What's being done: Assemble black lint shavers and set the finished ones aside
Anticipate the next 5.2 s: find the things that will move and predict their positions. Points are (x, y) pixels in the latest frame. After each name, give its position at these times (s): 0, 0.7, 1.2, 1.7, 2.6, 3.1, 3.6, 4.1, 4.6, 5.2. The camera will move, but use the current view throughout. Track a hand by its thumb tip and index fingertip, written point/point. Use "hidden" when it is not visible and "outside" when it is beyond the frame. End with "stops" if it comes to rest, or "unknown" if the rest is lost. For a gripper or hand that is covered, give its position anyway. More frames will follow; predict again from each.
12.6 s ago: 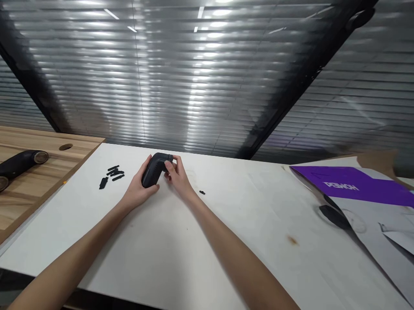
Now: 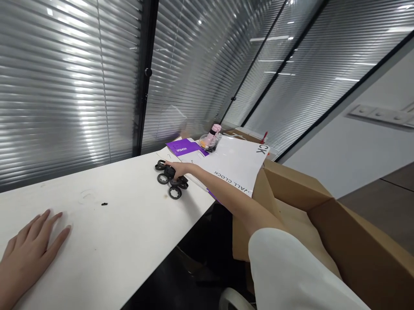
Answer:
black lint shaver: hidden hidden hidden hidden hidden hidden hidden (61, 206) (84, 206) (96, 213)
black plastic ring: hidden hidden (180, 166) (159, 159) (118, 213) (117, 214) (119, 215) (128, 209) (105, 183) (109, 187)
right hand: (175, 181)/(162, 167) (175, 178)/(169, 166) (178, 168)/(176, 165) (150, 168)/(156, 155) (121, 210)/(119, 203) (121, 208)/(120, 203) (123, 209)/(122, 203) (132, 199)/(123, 202) (106, 173)/(102, 175) (110, 173)/(100, 181)

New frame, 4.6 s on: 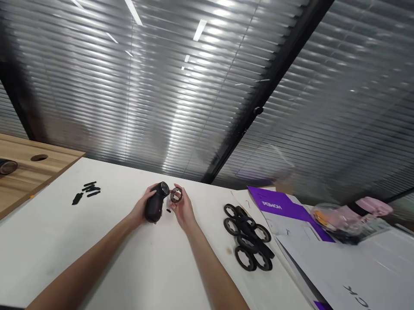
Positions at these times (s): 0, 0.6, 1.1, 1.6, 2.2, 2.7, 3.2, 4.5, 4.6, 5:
black lint shaver: (156, 202) (161, 215) (160, 215) (156, 217) (151, 214) (161, 222) (155, 212) (158, 215) stops
black plastic ring: (176, 195) (177, 199) (173, 198) (170, 200) (170, 206) (171, 203) hidden (253, 215) stops
black plastic ring: hidden hidden hidden hidden hidden hidden hidden (213, 206) (191, 202) (183, 205)
left hand: (157, 189)/(159, 183) (166, 200)/(162, 198) (164, 200)/(163, 197) (162, 197)/(166, 197) (160, 199)/(162, 216) (164, 208)/(165, 198) (160, 199)/(159, 202) (164, 198)/(166, 197) (166, 199)/(167, 198) (166, 200)/(169, 198)
right hand: (179, 186)/(174, 186) (181, 188)/(171, 190) (171, 199)/(170, 190) (168, 204)/(164, 191) (164, 211)/(161, 198) (165, 204)/(167, 199) (270, 190)/(271, 185) (207, 203)/(211, 198) (192, 201)/(195, 195) (181, 204)/(180, 194)

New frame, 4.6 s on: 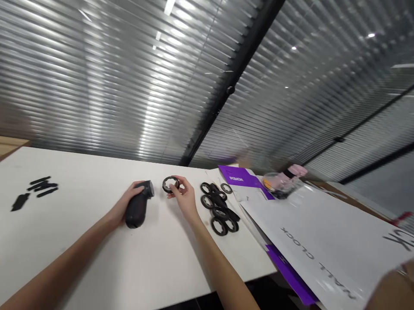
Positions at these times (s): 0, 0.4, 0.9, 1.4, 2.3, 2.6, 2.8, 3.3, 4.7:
black lint shaver: (138, 205) (139, 204) (141, 210) (141, 211) (152, 223) (153, 226) (154, 230) stops
black plastic ring: (171, 184) (163, 188) (158, 193) (158, 194) (162, 198) (166, 203) (168, 205) (168, 206) (170, 210)
left hand: (145, 185)/(146, 184) (145, 186)/(148, 183) (147, 191)/(149, 187) (149, 192)/(151, 187) (148, 192)/(163, 212) (158, 200)/(162, 199) (165, 211)/(165, 197) (163, 217)/(165, 198) (162, 210)/(163, 199)
right hand: (172, 183)/(174, 177) (161, 188)/(160, 178) (162, 188)/(153, 181) (160, 186)/(149, 187) (162, 193)/(156, 190) (162, 197)/(161, 196) (161, 199)/(157, 197) (171, 186)/(153, 192) (163, 199)/(150, 192)

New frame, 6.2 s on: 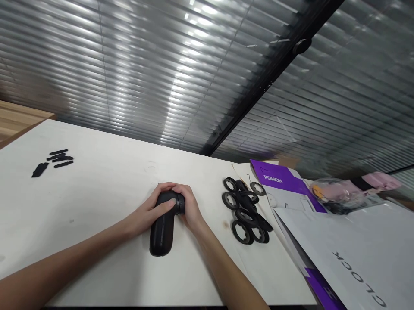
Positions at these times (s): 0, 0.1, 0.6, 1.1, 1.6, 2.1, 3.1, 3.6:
black lint shaver: (163, 222) (161, 222) (155, 223) (154, 222) (156, 220) (157, 223) (153, 224) (150, 224)
black plastic ring: (182, 204) (180, 204) (175, 208) (176, 209) (178, 205) (178, 211) (176, 210) (172, 214)
left hand: (173, 198)/(176, 187) (172, 196)/(175, 187) (170, 192)/(171, 184) (169, 190)/(171, 185) (169, 189)/(170, 178) (170, 192)/(166, 176) (168, 191)/(169, 179) (169, 192)/(175, 189)
right hand: (174, 186)/(166, 189) (173, 187)/(164, 192) (173, 194)/(162, 197) (171, 195)/(157, 195) (174, 191)/(160, 188) (175, 195)/(160, 190) (173, 195)/(159, 195) (171, 198)/(163, 202)

